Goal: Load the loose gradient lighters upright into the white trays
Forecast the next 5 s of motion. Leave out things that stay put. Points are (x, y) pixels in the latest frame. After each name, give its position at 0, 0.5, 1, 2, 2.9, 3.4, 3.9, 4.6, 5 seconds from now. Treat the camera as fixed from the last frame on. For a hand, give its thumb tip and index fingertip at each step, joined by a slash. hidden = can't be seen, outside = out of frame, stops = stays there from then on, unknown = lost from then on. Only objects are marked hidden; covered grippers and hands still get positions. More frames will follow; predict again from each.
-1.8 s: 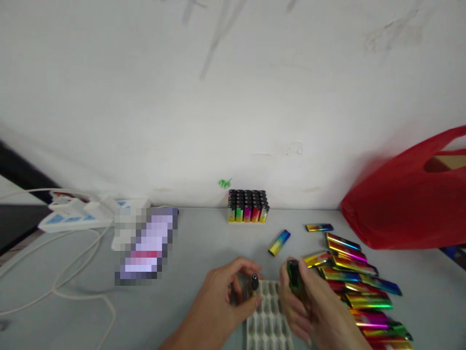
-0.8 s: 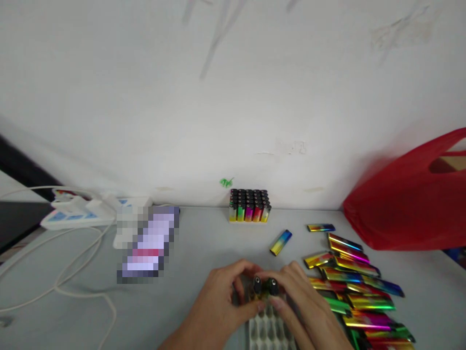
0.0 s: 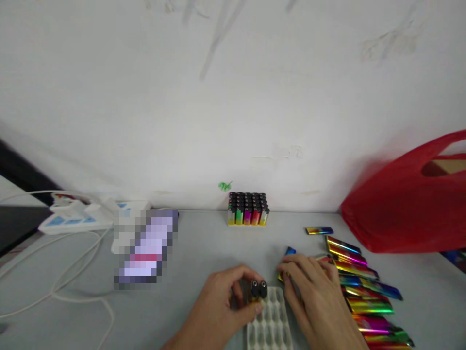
blue-gold gradient lighter: (287, 261) (291, 271) (281, 270) (296, 274) (314, 282) (312, 279) (308, 277) (276, 280) (274, 285)
left hand: (260, 311)/(264, 290) (259, 309)/(259, 262) (260, 310)/(258, 262) (258, 311)/(252, 252) (258, 309)/(254, 253) (258, 310)/(255, 253) (259, 307)/(253, 252) (258, 302)/(253, 251) (263, 301)/(261, 273)
right hand: (290, 281)/(274, 268) (295, 277)/(280, 261) (293, 277)/(274, 263) (288, 273)/(277, 256) (308, 262)/(321, 304) (305, 257)/(320, 302) (305, 254)/(302, 291) (281, 283)/(271, 276) (275, 295)/(265, 281)

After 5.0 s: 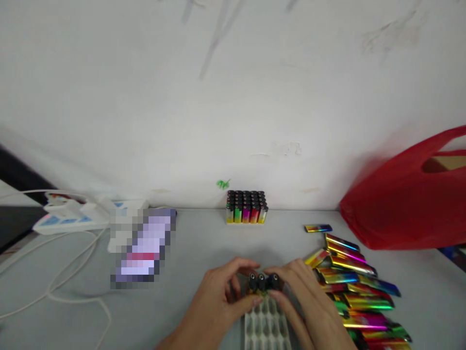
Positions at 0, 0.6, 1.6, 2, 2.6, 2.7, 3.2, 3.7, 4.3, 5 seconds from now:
blue-gold gradient lighter: (317, 228) (317, 228) (288, 267) (289, 272) (305, 268) (304, 266) (311, 279) (309, 277) (307, 279) (299, 288)
left hand: (262, 300)/(260, 271) (262, 302)/(263, 272) (261, 305)/(263, 281) stops
right hand: (273, 293)/(263, 279) (302, 256)/(309, 229) (282, 268)/(284, 252) (290, 270)/(281, 261) (294, 272)/(289, 266) (295, 267)/(293, 273) (302, 258)/(315, 301) (303, 254)/(310, 296) (302, 258)/(310, 297) (293, 263)/(283, 280)

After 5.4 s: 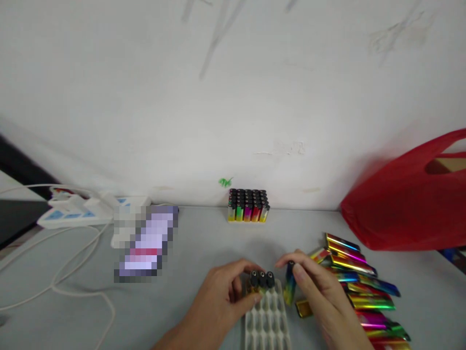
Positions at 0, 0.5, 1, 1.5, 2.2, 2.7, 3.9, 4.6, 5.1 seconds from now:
silver-gold gradient lighter: (318, 257) (318, 257) hidden hidden hidden (305, 247) (318, 265) (314, 271) (310, 273)
right hand: (290, 265)/(277, 269) (287, 272)/(271, 268) (288, 272)/(273, 266) (290, 272)/(273, 264) (295, 272)/(281, 259) (296, 268)/(288, 256) (314, 249)/(318, 292) (311, 251)/(321, 295) (299, 257)/(315, 296)

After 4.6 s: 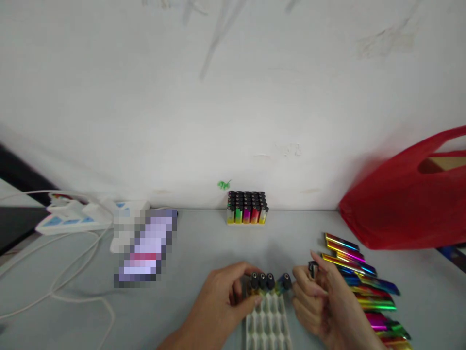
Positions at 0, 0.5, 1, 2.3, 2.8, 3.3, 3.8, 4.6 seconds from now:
silver-gold gradient lighter: (313, 271) (309, 273) (308, 273) (307, 275) (304, 280) (296, 282) (284, 286) (285, 284)
right hand: (309, 252)/(320, 296) (298, 258)/(314, 297) (300, 256)/(313, 297) (299, 258)/(314, 300) (307, 252)/(291, 273) (302, 267)/(290, 268) (281, 288)/(272, 276) (278, 293)/(272, 266)

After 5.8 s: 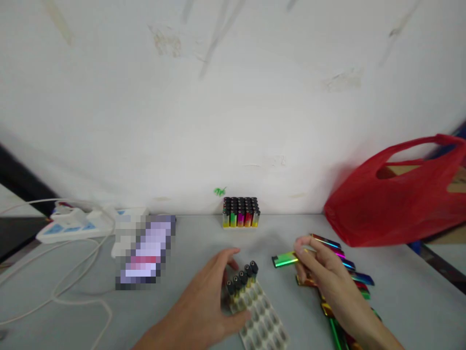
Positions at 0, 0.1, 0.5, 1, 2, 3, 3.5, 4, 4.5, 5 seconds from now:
white slotted tray: (258, 316) (258, 314) (262, 311) (260, 303) (266, 306) stops
green-gold gradient lighter: (238, 287) (237, 286) (237, 287) (236, 292) (241, 306) stops
blue-gold gradient lighter: (244, 282) (243, 281) (241, 280) (238, 282) (242, 294) stops
blue-gold gradient lighter: (250, 276) (249, 276) (244, 272) (240, 273) (243, 283) stops
silver-gold gradient lighter: (254, 271) (254, 271) (248, 266) (242, 265) (244, 273) stops
green-gold gradient lighter: (290, 259) (290, 254) (279, 252) (281, 252) (288, 260) (268, 269) (255, 273) (255, 281) stops
blue-gold gradient lighter: (324, 267) (324, 267) (324, 267) (324, 267) (324, 267) (324, 267) (324, 267) (324, 267) (317, 268) (313, 260)
left hand: (243, 316)/(242, 255) (248, 342)/(248, 256) (263, 341)/(256, 253) (246, 330)/(247, 258) (243, 349)/(250, 268) outside/(249, 268) (244, 349)/(247, 268) outside/(247, 269) outside/(249, 264) (244, 348)/(248, 264)
right hand: (294, 245)/(292, 253) (297, 246)/(288, 251) (274, 261)/(273, 267) (278, 240)/(276, 264) (287, 240)/(296, 281) (267, 258)/(266, 276) (255, 274)/(250, 275) (256, 288)/(249, 281) (322, 278)/(314, 270) (310, 259)/(310, 257)

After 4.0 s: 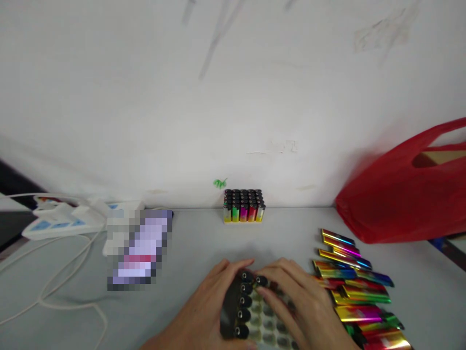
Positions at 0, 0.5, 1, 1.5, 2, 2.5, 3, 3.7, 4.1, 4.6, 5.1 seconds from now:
blue-gold gradient lighter: (335, 269) (329, 268) (324, 259) (314, 256) (301, 253) (307, 265) (311, 273) (308, 271) (309, 269) (277, 290) (269, 300)
right hand: (261, 292)/(253, 285) (333, 277)/(324, 268) (319, 256)/(320, 255) (305, 255)/(309, 259) (303, 253)/(292, 241) (296, 264)/(294, 281) (301, 248)/(315, 294) (302, 248)/(311, 294) (306, 246)/(305, 289) (274, 296)/(265, 288) (268, 305)/(259, 298)

